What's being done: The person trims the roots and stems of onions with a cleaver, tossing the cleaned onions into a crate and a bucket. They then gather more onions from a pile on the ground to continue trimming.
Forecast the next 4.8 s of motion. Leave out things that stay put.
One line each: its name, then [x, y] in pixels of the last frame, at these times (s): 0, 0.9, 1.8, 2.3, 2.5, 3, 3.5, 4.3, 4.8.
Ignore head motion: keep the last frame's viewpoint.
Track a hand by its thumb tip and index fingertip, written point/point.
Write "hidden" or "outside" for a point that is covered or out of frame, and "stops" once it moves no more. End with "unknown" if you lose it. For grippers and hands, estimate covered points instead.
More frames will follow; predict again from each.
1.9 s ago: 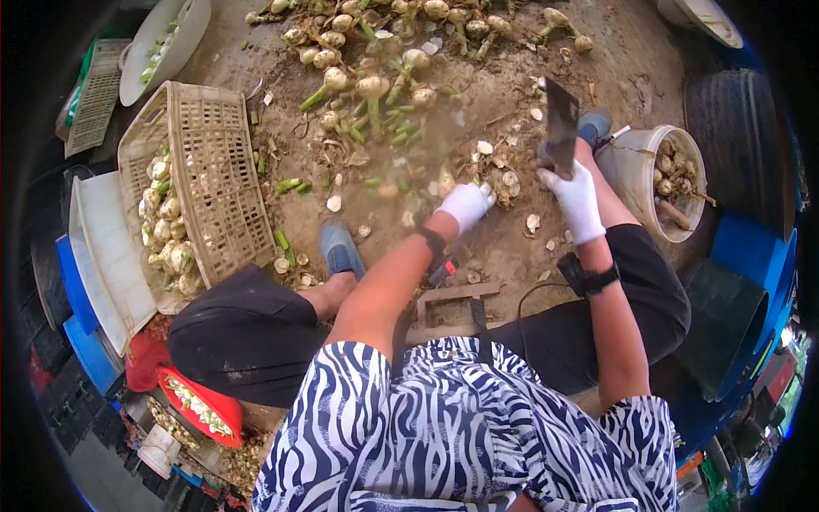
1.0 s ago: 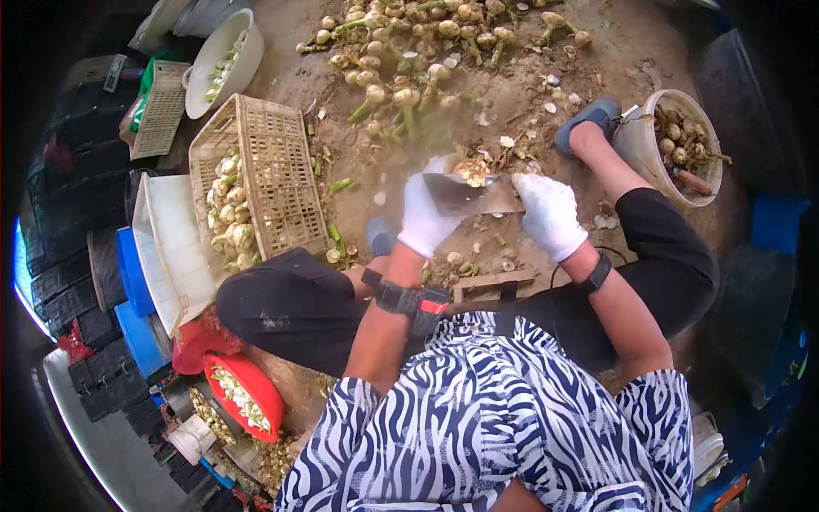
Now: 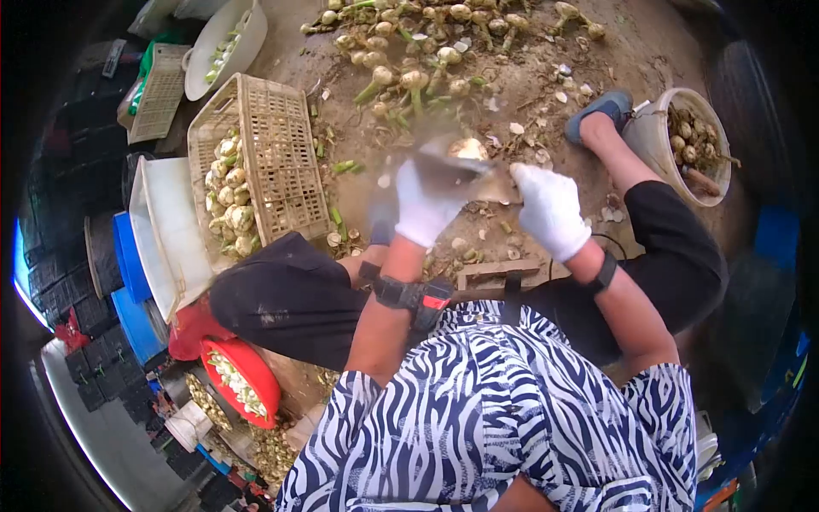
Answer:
metal cleaver: [463, 180] [503, 130] [499, 123] [537, 91] [534, 98] [483, 150] [462, 187] [506, 160] [525, 115]
large pale onion with stem: [468, 152] [458, 166] [431, 172] hidden hidden hidden hidden hidden hidden
small dirty onion: hidden hidden [448, 192] [448, 192] [452, 187] [463, 173] [478, 153] [343, 136] hidden
small tan onion: hidden hidden hidden [430, 166] [430, 166] [430, 166] [430, 166] [430, 166] [447, 160]
left hand: [481, 187]/[463, 151] [468, 168]/[450, 140] [426, 164]/[432, 146] [368, 158]/[370, 148] [444, 202]/[451, 194] [479, 166]/[477, 139] [478, 180]/[472, 148] [331, 136]/[335, 119] [440, 165]/[435, 174]
right hand: [522, 192]/[519, 182] [550, 163]/[548, 155] [512, 171]/[510, 154] [532, 152]/[528, 141] [529, 153]/[530, 145] [521, 179]/[514, 157] [526, 203]/[515, 178] [526, 185]/[524, 174] [528, 157]/[528, 148]

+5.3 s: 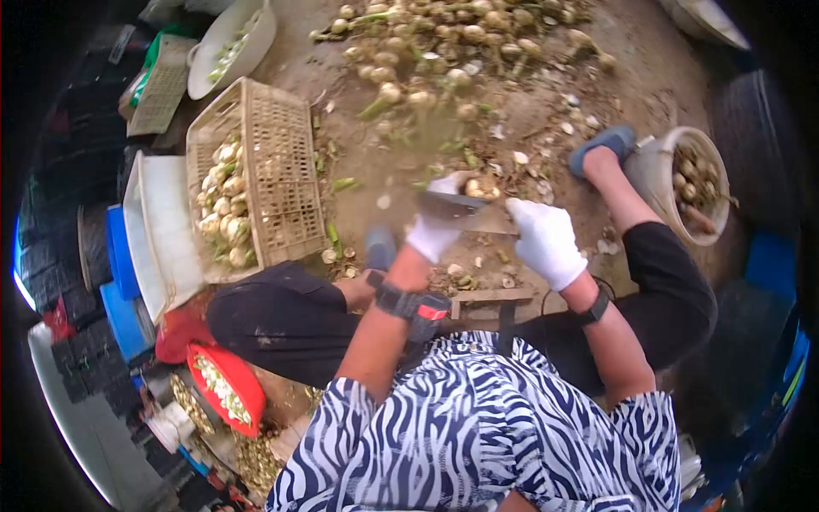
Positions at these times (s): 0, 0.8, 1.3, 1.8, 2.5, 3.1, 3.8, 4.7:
metal cleaver: [463, 212] [476, 205] [499, 188] [463, 96] [460, 111] [461, 234] [510, 182] [546, 135]
small tan onion: [479, 188] [458, 191] [449, 191] hidden hidden hidden hidden hidden
tan onion with green stem: [467, 111] [467, 111] [467, 111] [468, 133] [468, 165] [472, 182] [448, 197] hidden
small pale onion: hidden hidden hidden hidden hidden hidden [480, 235] [469, 200]
left hand: [490, 202]/[478, 178] [482, 216]/[469, 182] [445, 191]/[446, 176] [363, 154]/[366, 144] [442, 184]/[422, 147] [485, 220]/[465, 180] [461, 207]/[460, 187] [470, 209]/[464, 191]
right hand: [523, 228]/[516, 216] [523, 224]/[517, 212] [505, 223]/[503, 202] [469, 118]/[473, 104] [455, 153]/[453, 151] [522, 238]/[517, 227] [517, 218]/[516, 197] [543, 185]/[546, 168]

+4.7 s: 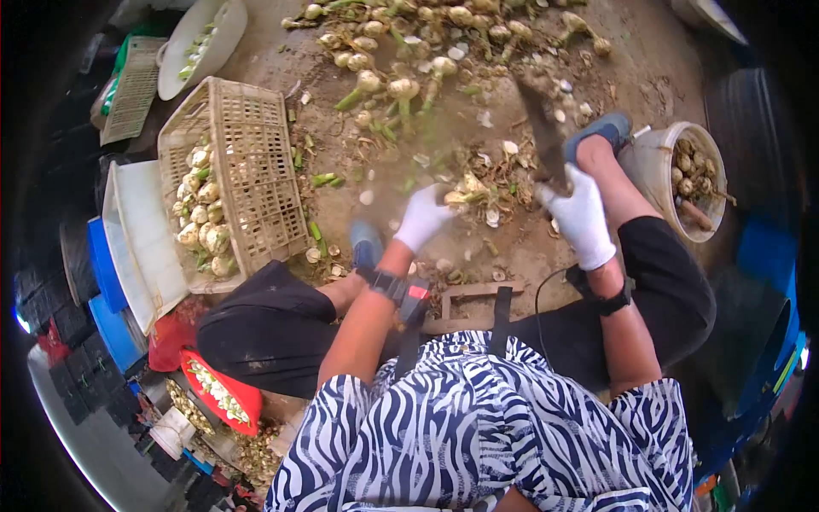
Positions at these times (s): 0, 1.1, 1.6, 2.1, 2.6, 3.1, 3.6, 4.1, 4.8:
metal cleaver: [544, 132] [431, 107] [428, 120] [361, 146] [388, 173] [482, 99] [540, 127] [456, 170] [459, 222]
pale onion with curved stem: hidden hidden hidden [322, 191] [342, 194] hidden hidden hidden hidden
onion with long green stem: [403, 88] [403, 88] [403, 88] [403, 88] [403, 88] [403, 88] [429, 105] [474, 137] [459, 184]
left hand: [460, 208]/[453, 188] [178, 228]/[171, 225] [180, 197]/[171, 191] [315, 167]/[338, 163] [332, 170]/[350, 165] [218, 189]/[205, 191] [418, 84]/[389, 80] [480, 155]/[466, 106] [485, 226]/[462, 176]
right hand: [540, 186]/[543, 167] [436, 161]/[436, 150] [422, 169]/[423, 150] [395, 184]/[391, 170] [399, 188]/[390, 171] [492, 149]/[493, 138] [525, 166]/[529, 158] [519, 189]/[510, 169] [525, 235]/[520, 222]

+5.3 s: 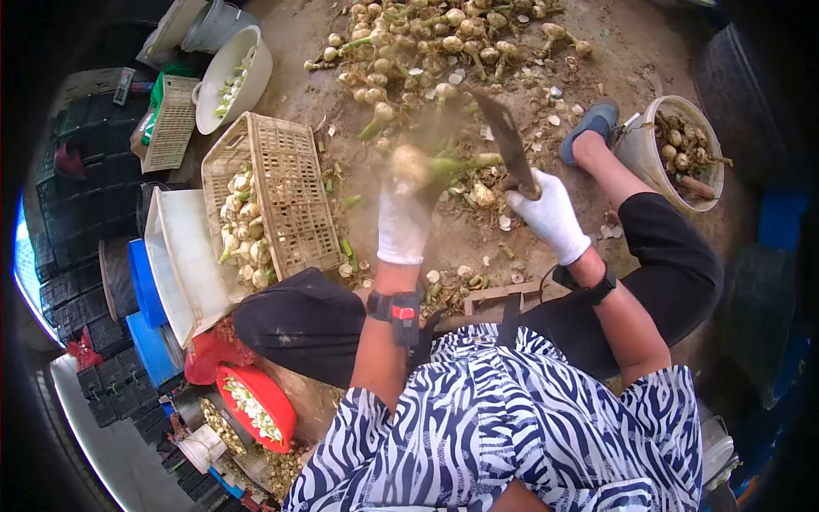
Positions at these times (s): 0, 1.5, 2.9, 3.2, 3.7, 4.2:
metal cleaver: [507, 141] [449, 185] [476, 174] [515, 127] [552, 134] [463, 175]
small onion with green stem: [383, 145] [466, 162] [398, 184] hidden hidden hidden
whitish onion with stem: [445, 91] [445, 91] [445, 91] [445, 91] [449, 93] [481, 147]
left hand: [409, 176]/[430, 162] [463, 170]/[458, 139] [392, 177]/[398, 164] [306, 187]/[310, 165] [458, 88]/[442, 95] [496, 166]/[478, 127]
right hand: [507, 195]/[503, 178] [501, 192]/[493, 178] [500, 206]/[494, 195] [513, 179]/[509, 173] [537, 164]/[542, 159] [522, 190]/[515, 176]

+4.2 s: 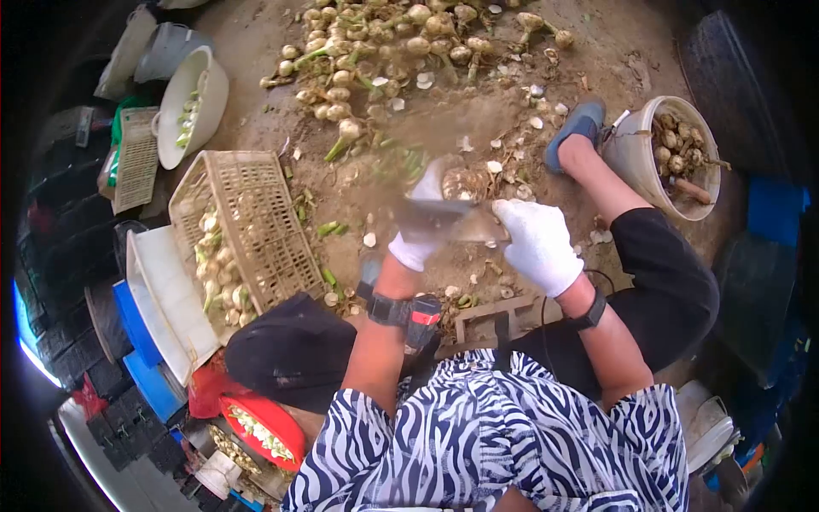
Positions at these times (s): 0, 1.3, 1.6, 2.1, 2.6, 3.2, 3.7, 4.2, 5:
metal cleaver: [445, 221] [461, 206] [466, 194] [498, 172] [437, 203] [487, 182] [421, 290] [484, 185] [482, 192]
whitish onion with stem: [463, 186] [379, 238] hidden hidden hidden hidden hidden hidden hidden
large onion with thick green stem: [349, 129] [349, 129] [349, 129] [350, 126] [428, 174] [428, 251] [439, 244] [425, 260] [233, 268]
left hand: [482, 209]/[458, 162] [372, 215]/[386, 208] [215, 268]/[228, 236] [360, 127]/[346, 126] [435, 182]/[424, 155] [448, 267]/[423, 221] [454, 258]/[425, 215] [444, 278]/[412, 234] [219, 279]/[226, 249]
right hand: [512, 232]/[504, 218] [469, 246]/[466, 235] [486, 242]/[485, 231] [491, 213]/[496, 202] [490, 221]/[479, 200] [521, 216]/[517, 211] [489, 286]/[485, 278] [507, 216]/[507, 202] [504, 231]/[500, 225]

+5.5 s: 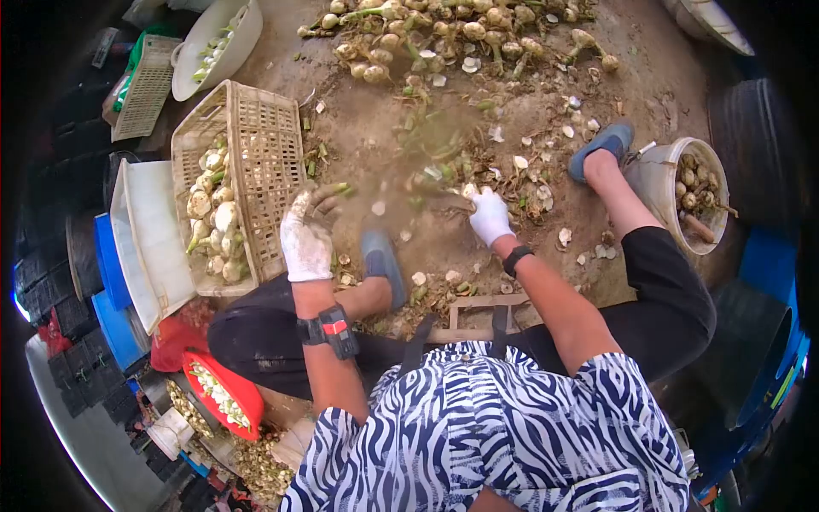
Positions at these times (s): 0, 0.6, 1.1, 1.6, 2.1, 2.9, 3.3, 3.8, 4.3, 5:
metal cleaver: [445, 200] [408, 275] [568, 113] [429, 65] hidden hidden [618, 105] [413, 195] [429, 183] [461, 160]
left hand: [300, 192]/[313, 184] [183, 359]/[156, 332] [188, 282]/[170, 273] [187, 286]/[172, 278] [191, 287]/[176, 282] [196, 270]/[180, 264] [196, 274]/[181, 264] [201, 260]/[183, 253] [206, 261]/[189, 252] [228, 260]/[211, 247]
right hand: [475, 209]/[469, 199] [432, 266]/[425, 258] [559, 159]/[571, 148] [472, 100]/[459, 84] [437, 239]/[428, 234] [390, 306]/[383, 298] [578, 129]/[594, 128] [442, 205]/[433, 199] [431, 269]/[421, 260] [465, 333]/[472, 325]

